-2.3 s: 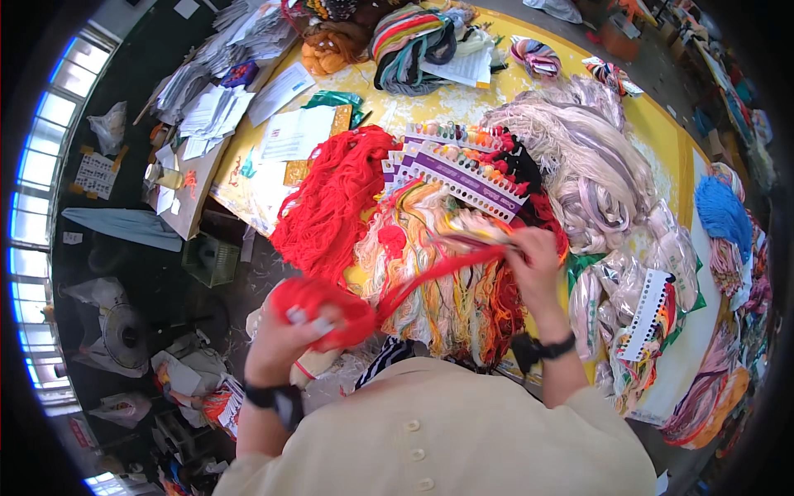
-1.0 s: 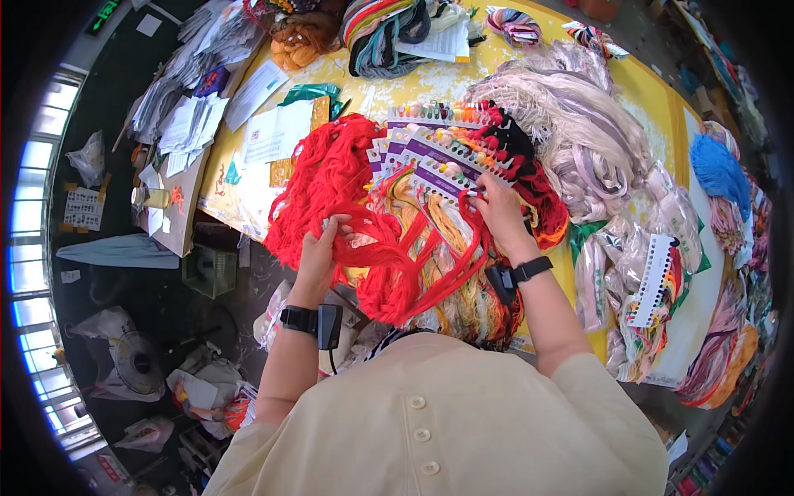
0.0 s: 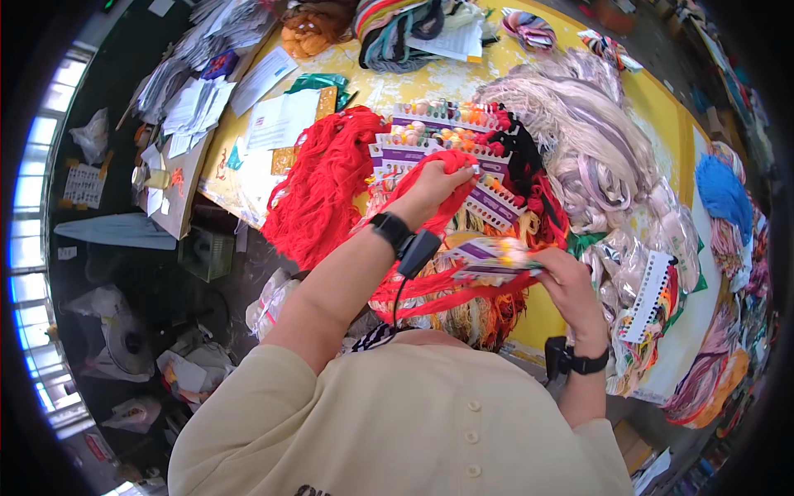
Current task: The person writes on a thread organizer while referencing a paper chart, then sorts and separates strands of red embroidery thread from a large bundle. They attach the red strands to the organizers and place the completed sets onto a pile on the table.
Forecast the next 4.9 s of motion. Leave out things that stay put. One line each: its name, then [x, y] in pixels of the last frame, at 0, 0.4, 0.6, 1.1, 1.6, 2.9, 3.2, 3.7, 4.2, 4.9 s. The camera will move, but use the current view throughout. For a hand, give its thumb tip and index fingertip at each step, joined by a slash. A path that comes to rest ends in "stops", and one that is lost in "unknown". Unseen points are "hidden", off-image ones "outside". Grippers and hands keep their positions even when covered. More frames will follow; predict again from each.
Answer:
purple-and-white thread organizer cards with threads: [490, 258] [626, 301] [672, 405] [570, 367] [464, 187] [428, 181] [429, 183] [425, 172] [418, 194] [492, 256]
red thread skein: [422, 198] [432, 202] [446, 198] [415, 245] [398, 235] [398, 249] [391, 247] [338, 232] [326, 256] [419, 235]
left hand: [472, 167]/[477, 164] [467, 181]/[471, 178] [476, 165]/[479, 161] [449, 204]/[455, 201] [380, 202]/[386, 208] [421, 149]/[439, 159] [418, 160]/[437, 168] [292, 204]/[296, 208] [288, 232]/[292, 223] [425, 176]/[433, 172]
right hand: [540, 274]/[537, 257] [649, 322]/[659, 303] [712, 392]/[724, 382] [612, 407]/[616, 382] [495, 202]/[495, 189] [467, 185]/[460, 168] [467, 192]/[465, 172] [473, 174]/[467, 164] [453, 205]/[449, 184] [543, 289]/[545, 264]

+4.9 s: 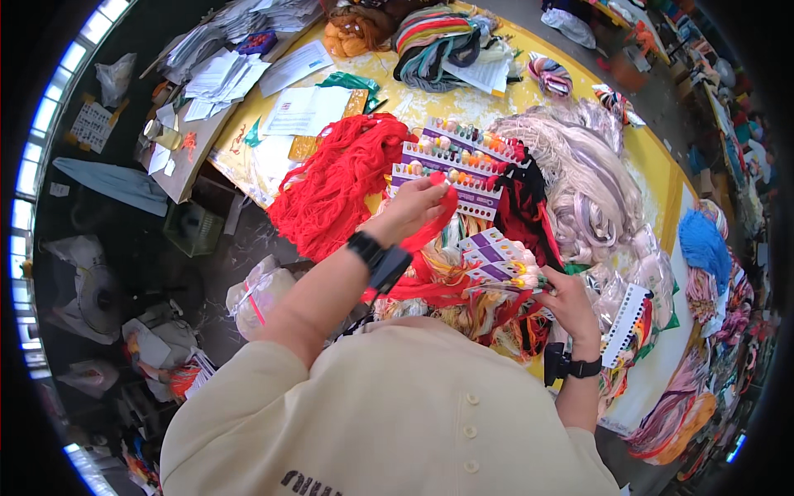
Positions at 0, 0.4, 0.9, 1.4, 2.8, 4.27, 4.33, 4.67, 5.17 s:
purple-and-white thread organizer cards with threads: [494, 263] [444, 232] [423, 256] [420, 254] [509, 256] [529, 473] outside outside [475, 460]
red thread skein: [428, 236] [413, 260] [418, 221] [422, 217] [427, 227] hidden hidden hidden hidden
left hand: [443, 183]/[450, 182] [409, 200]/[414, 197] [417, 215]/[409, 213] [418, 215]/[416, 213] [444, 162]/[447, 154] [477, 192]/[486, 166] [474, 191]/[484, 165] [468, 194]/[478, 168] [542, 342]/[548, 298]
right hand: [536, 296]/[539, 275] [490, 244]/[490, 228] [468, 254]/[460, 241] [468, 258]/[461, 240] [545, 293]/[543, 273] outside outside outside [453, 482]/[464, 480]

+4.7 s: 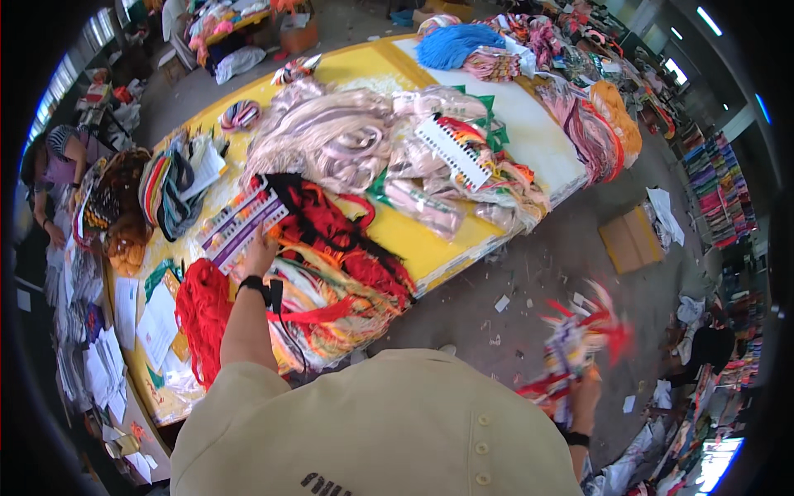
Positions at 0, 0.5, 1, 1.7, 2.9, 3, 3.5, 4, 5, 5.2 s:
purple-and-white thread organizer cards with threads: [573, 347] [543, 334] [574, 291] [597, 271] [570, 257] [565, 255] [490, 184] [420, 202] [376, 190] [376, 190]
large bundle of red thread: [202, 310] [202, 310] [202, 310] [202, 310] [202, 310] [202, 310] [202, 310] [202, 310] [213, 330] [212, 329]
white thread organizer card with threads: [455, 154] [455, 154] [454, 149] [509, 125] [509, 125] [509, 125] [509, 125] [509, 125] hidden hidden
plastic bags of pale pink thread: [424, 180] [424, 180] [423, 182] [441, 133] [458, 105] stops
left hand: [274, 243]/[260, 222] [433, 237]/[398, 216] [434, 186]/[429, 183] [438, 169]/[436, 153] [484, 234]/[477, 229] [447, 289]/[440, 285] [372, 326]/[367, 325] [383, 408]/[379, 407] [258, 355]/[242, 340] [246, 358]/[231, 345]
right hand: [577, 382]/[588, 368] [551, 366]/[555, 354] [570, 338]/[570, 342] [585, 311]/[586, 312] [590, 274]/[589, 265] [591, 268]/[589, 259] [516, 148]/[498, 142] [417, 162]/[407, 149] [246, 296]/[229, 289] [220, 270]/[200, 260]

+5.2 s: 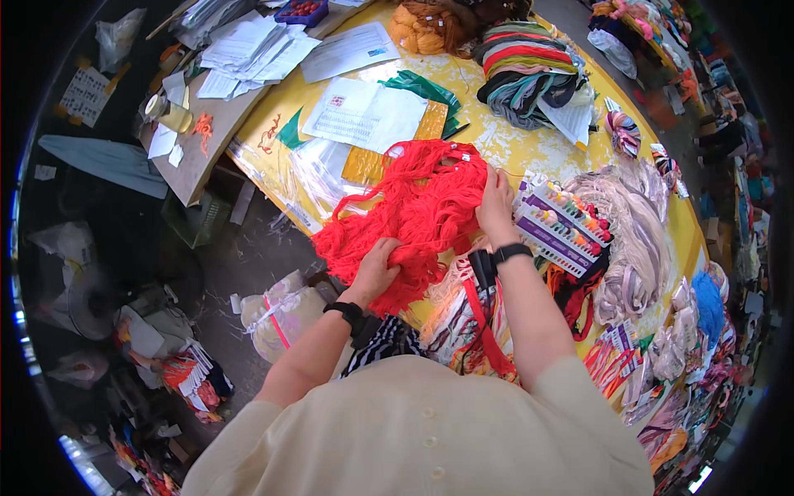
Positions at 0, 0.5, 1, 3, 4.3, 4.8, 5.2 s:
large bundle of red thread: [409, 217] [409, 213] [424, 219] [418, 214] [424, 216] stops
red thread skein: hidden hidden hidden hidden hidden [438, 215] [400, 198]
left hand: [394, 270]/[401, 247] [391, 291]/[398, 270] [428, 176]/[410, 146] [434, 203]/[427, 199] [431, 201]/[432, 203] [439, 203]/[438, 209] [405, 196]/[415, 203]
right hand: [483, 199]/[485, 169] [495, 198]/[490, 178] [462, 218]/[484, 211] [455, 203]/[461, 197] [461, 214]/[457, 210] [466, 218]/[463, 206] [475, 206]/[479, 189]

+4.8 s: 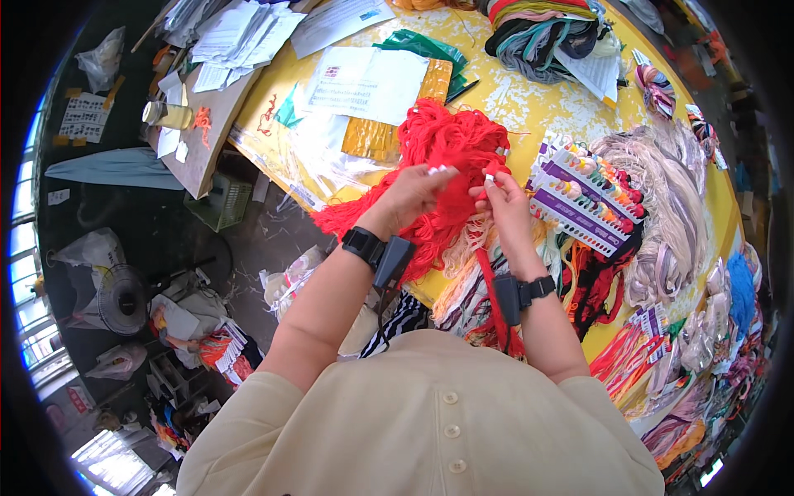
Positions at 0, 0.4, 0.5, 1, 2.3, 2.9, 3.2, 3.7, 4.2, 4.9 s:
purple-and-white thread organizer cards with threads: [579, 213] [579, 213] [579, 213] [579, 213] [579, 213] [596, 266] [623, 310] [562, 206] [595, 301] [552, 208]
large bundle of red thread: [440, 186] [437, 188] [420, 182] stops
red thread skein: [449, 186] [395, 173] [389, 195] [223, 362] [483, 432] [561, 362] [552, 365] [500, 283] [528, 323] [503, 284]
left hand: [449, 172]/[450, 179] [399, 171]/[413, 177] [390, 192]/[404, 201] [139, 435]/[154, 446] [333, 316]/[347, 308] [524, 348]/[528, 324] [596, 190]/[595, 185] [491, 195]/[498, 191] [563, 253]/[562, 251] [536, 183]/[541, 178]
right hand: [482, 188]/[481, 174] [493, 174]/[497, 154] [474, 168]/[477, 146] [444, 170]/[442, 151] [674, 406]/[682, 380] [625, 286]/[631, 277] [658, 322]/[661, 314] [596, 209]/[602, 202] [621, 315]/[619, 295] [584, 216]/[588, 204]

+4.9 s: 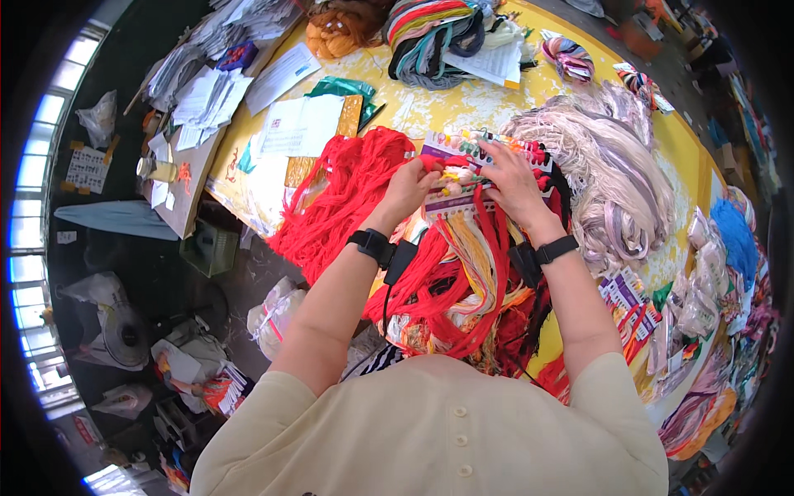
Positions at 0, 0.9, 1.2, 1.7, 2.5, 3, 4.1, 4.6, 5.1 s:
purple-and-white thread organizer cards with threads: [457, 193] [530, 284] [477, 254] [476, 289] [572, 330] [530, 318] outside outside [639, 437]
red thread skein: [422, 273] [446, 264] [439, 298] hidden hidden hidden hidden hidden hidden
red thread strand: hidden hidden hidden [410, 176] [305, 458] [491, 231] hidden hidden hidden
left hand: [436, 175]/[443, 170] [476, 166]/[478, 160] [471, 218]/[476, 210] [409, 189]/[405, 183] [249, 432]/[274, 401] [489, 189]/[487, 178] [489, 218]/[482, 180] [470, 213]/[472, 193] [427, 293]/[430, 284]
right hand: [490, 192]/[486, 178] [569, 304]/[560, 283] [515, 253]/[513, 240] [524, 317]/[525, 301] [603, 355]/[606, 333] [556, 319]/[549, 299] outside outside [665, 428]/[675, 410]

